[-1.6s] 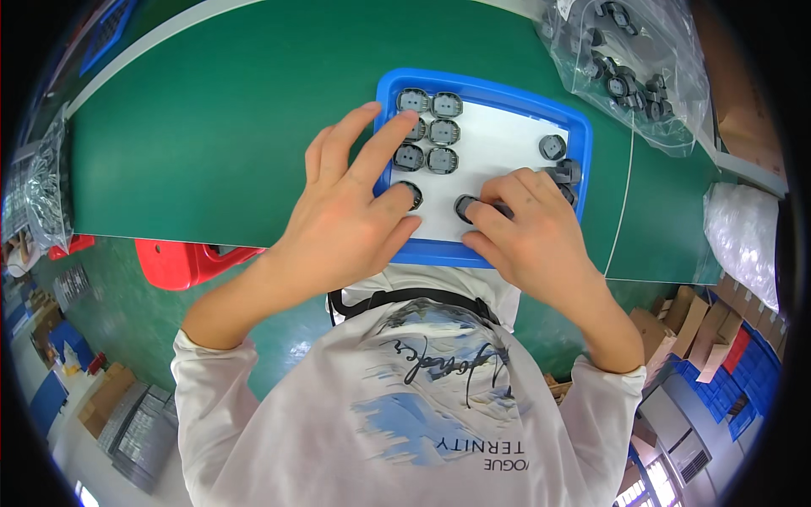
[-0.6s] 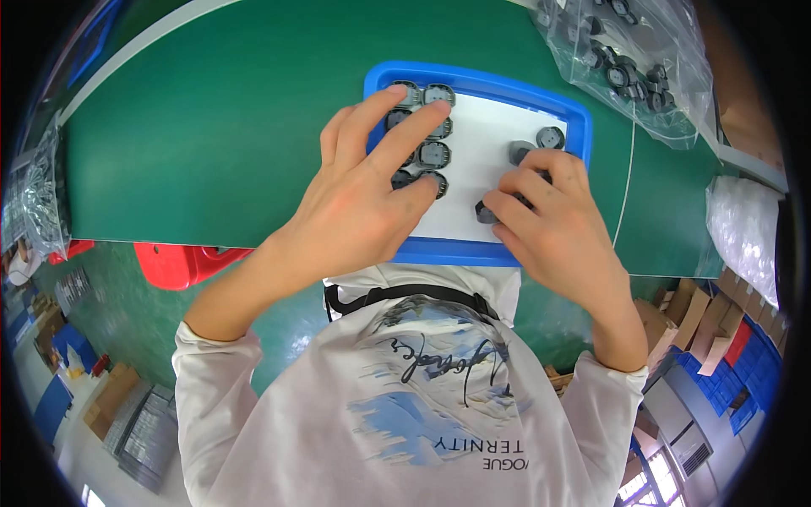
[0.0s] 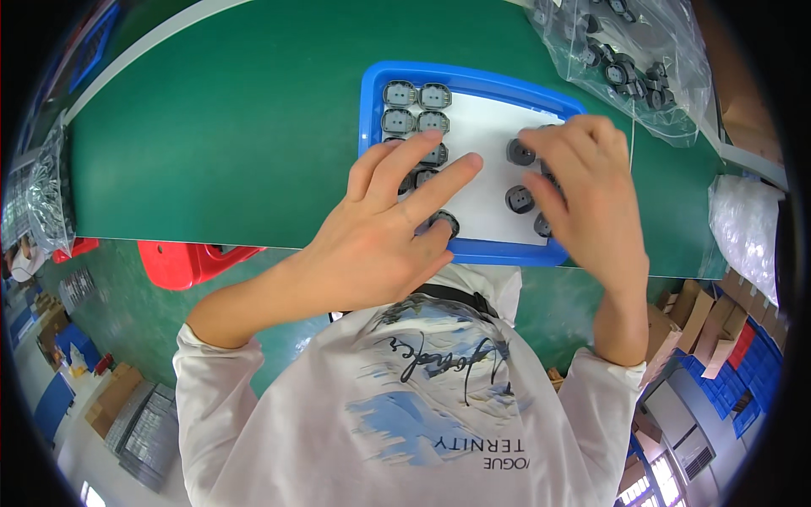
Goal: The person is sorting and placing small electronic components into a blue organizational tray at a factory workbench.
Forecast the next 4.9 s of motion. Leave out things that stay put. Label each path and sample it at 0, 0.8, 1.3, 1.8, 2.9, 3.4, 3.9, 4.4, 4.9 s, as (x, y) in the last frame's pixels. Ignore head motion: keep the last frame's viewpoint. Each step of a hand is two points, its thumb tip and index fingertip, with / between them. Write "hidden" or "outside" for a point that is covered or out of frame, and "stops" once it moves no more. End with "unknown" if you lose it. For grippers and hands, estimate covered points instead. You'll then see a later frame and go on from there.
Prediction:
gray plastic component: (445, 224) (399, 214) (398, 210) stops
gray plastic component: (520, 199) (467, 213) (442, 220) (429, 210) stops
gray plastic component: (548, 137) (548, 137) (548, 137) (548, 137) (534, 129) (500, 109) stops
gray plastic component: hidden hidden hidden hidden hidden hidden (552, 178) (552, 162) (551, 147)
left hand: (430, 260)/(439, 233) (391, 281)/(401, 240) (396, 272)/(403, 226) (391, 274)/(402, 227) (463, 137)/(484, 122) (456, 119)/(470, 102) (474, 160)/(496, 135) (505, 210)/(513, 197) (513, 167)/(530, 154)
right hand: (531, 188)/(521, 147) (463, 229)/(457, 209) (457, 240)/(458, 221) (440, 235)/(446, 223) (537, 137)/(545, 126) (511, 127)/(509, 121) (564, 162)/(558, 130) (545, 183)/(538, 165) (554, 155)/(561, 130)

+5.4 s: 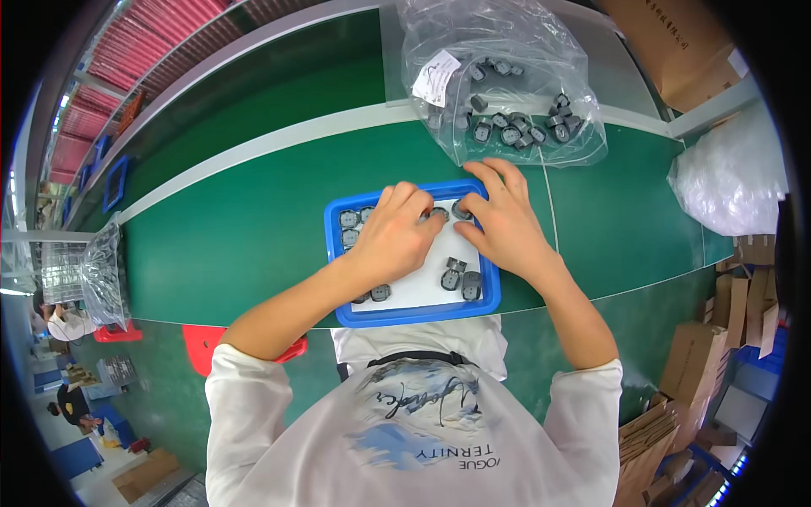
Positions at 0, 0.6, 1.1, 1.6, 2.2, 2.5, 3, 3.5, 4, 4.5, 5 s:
gray plastic component: (456, 265) (456, 265) (425, 262) (414, 252) (424, 256) (405, 244) (393, 234) stops
gray plastic component: hidden hidden hidden (437, 260) (427, 258) (423, 257) (416, 229) stops
gray plastic component: (450, 280) (450, 280) (450, 280) (450, 280) (450, 280) (450, 280) (450, 280) (450, 280) (447, 259) (443, 239) (436, 219)
gray plastic component: (471, 285) (471, 285) (471, 270) (465, 263) (458, 254) (460, 254) (463, 255) (467, 257) (468, 243) (458, 227) (457, 218)
left hand: (430, 232)/(438, 220) (428, 231)/(439, 214) (408, 279)/(419, 266) (411, 272)/(410, 263) (424, 279)/(430, 264) (415, 267)/(415, 257) (392, 250)/(395, 241) (391, 242)/(392, 234) (432, 303)/(432, 289) (430, 263)/(436, 249) (424, 242)/(432, 230)
right hand: (468, 221)/(466, 211) (467, 221)/(465, 207) (475, 276)/(464, 262) (451, 267)/(433, 257) (463, 258)/(454, 249) (456, 270)/(448, 260) (432, 242)/(430, 237) (454, 237)/(448, 221) (476, 259)/(473, 244) (466, 241)/(467, 232) (473, 231)/(475, 227)

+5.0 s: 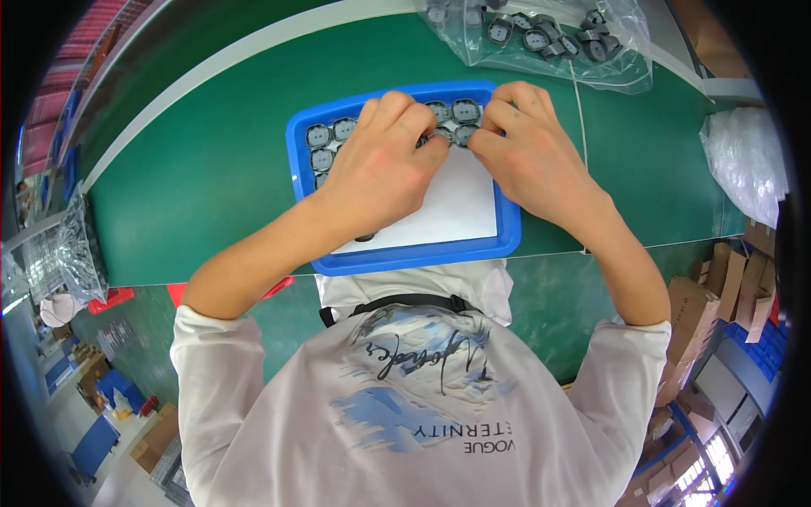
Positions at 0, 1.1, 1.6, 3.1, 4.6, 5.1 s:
gray plastic component: hidden (295, 80) (222, 173) (370, 188) (389, 174) (389, 174)
gray plastic component: hidden (571, 128) (564, 148) (464, 190) (417, 169) (417, 169)
gray plastic component: hidden hidden hidden (229, 166) (255, 164) (396, 203)
gray plastic component: hidden (310, 79) (220, 160) (229, 132) (266, 92) (434, 204)
left hand: (422, 164)/(433, 150) (277, 76)/(285, 59) (215, 177)/(214, 156) (337, 218)/(341, 201) (262, 181)/(258, 171) (390, 228)/(386, 222)
right hand: (486, 153)/(489, 148) (580, 121)/(575, 108) (564, 162)/(563, 148) (483, 206)/(475, 195) (306, 100)/(293, 90) (454, 221)/(455, 218)

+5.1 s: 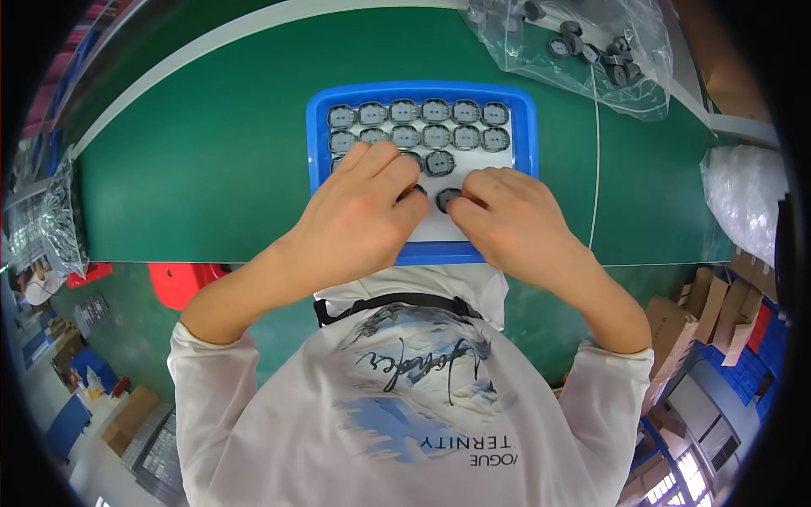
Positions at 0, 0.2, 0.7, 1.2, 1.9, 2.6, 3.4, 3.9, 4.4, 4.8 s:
gray plastic component: (450, 200) (441, 192) stops
left hand: (404, 220)/(401, 214) (404, 215)/(398, 210) (399, 204)/(407, 194) (382, 184)/(413, 163) (362, 138)/(388, 82) (350, 225)/(313, 133) (371, 238)/(373, 149) (370, 238)/(370, 148) (369, 241)/(369, 147) (374, 240)/(374, 140)
right hand: (467, 219)/(470, 216) (460, 213)/(463, 208) (448, 211)/(450, 201) (442, 206)/(441, 177) (462, 200)/(461, 164) (415, 219)/(417, 161) (414, 224)/(421, 162) (409, 194)/(419, 133) (454, 183)/(467, 117) (462, 212)/(480, 187)

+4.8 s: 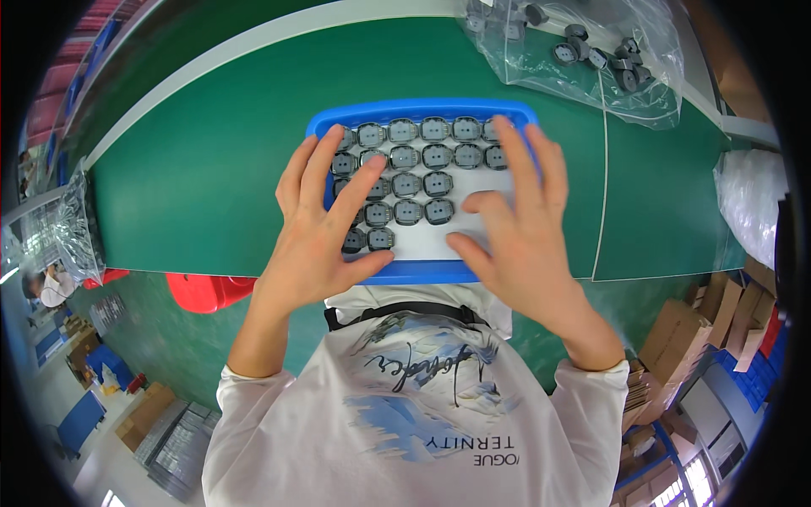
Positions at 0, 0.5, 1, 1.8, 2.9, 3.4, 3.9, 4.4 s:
gray plastic component: hidden hidden hidden (228, 145) (221, 171) (214, 190) (207, 211) (419, 242)
gray plastic component: hidden hidden (580, 35) (605, 62) (595, 184) (590, 192) (578, 201) (451, 240)
gray plastic component: hidden hidden hidden (233, 147) (210, 165) (216, 159) stops
left hand: (381, 257)/(377, 162) (399, 209)/(412, 135) (529, 12)/(527, 5) (237, 144)/(230, 130) (244, 167)/(218, 133) (221, 189)/(206, 164) (222, 221)/(215, 210) (406, 266)/(408, 255)
right hand: (466, 231)/(484, 208) (502, 177)/(519, 150) (568, 60)/(576, 42) (603, 69)/(608, 63) (597, 198)/(599, 195) (594, 202)/(596, 197) (582, 216)/(586, 208) (470, 257)/(469, 253)

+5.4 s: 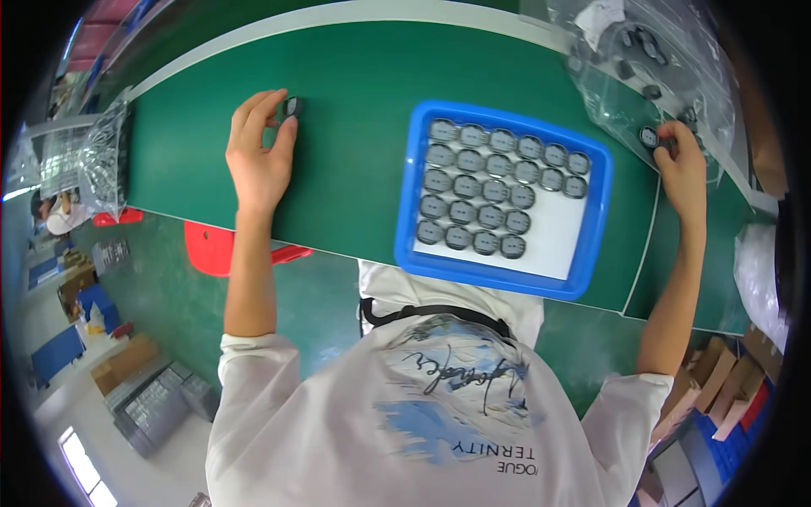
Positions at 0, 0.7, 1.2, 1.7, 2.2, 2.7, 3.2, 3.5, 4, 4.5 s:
gray plastic component: (293, 108) (300, 119) (542, 197) stops
gray plastic component: (650, 137) (616, 237) (602, 227) (564, 204) stops
gray plastic component: hidden hidden hidden hidden (643, 85) (531, 215) (532, 223) stops
gray plastic component: hidden (639, 129) (639, 129) (639, 129) (633, 120) (584, 243) (556, 228) stops
gray plastic component: hidden hidden hidden hidden hidden hidden hidden hidden (587, 52) (402, 68)
gray plastic component: hidden hidden hidden hidden hidden (653, 91) (653, 91) (653, 91) (642, 154) (622, 217)
left hand: (292, 124)/(285, 94) (294, 133)/(294, 123) (527, 214)/(535, 204) (526, 216)/(539, 210) (622, 72)/(625, 67) (509, 225)/(524, 215) (520, 243)/(531, 234) (603, 145)/(615, 136) (577, 45)/(576, 39) (405, 59)/(402, 47)
right hand: (657, 141)/(658, 124) (627, 245)/(637, 242) (602, 246)/(611, 238) (566, 228)/(571, 221) (634, 125)/(641, 108) (587, 255)/(597, 251) (560, 250)/(566, 242) (654, 119)/(659, 103) (654, 129)/(657, 115) (614, 232)/(623, 217)

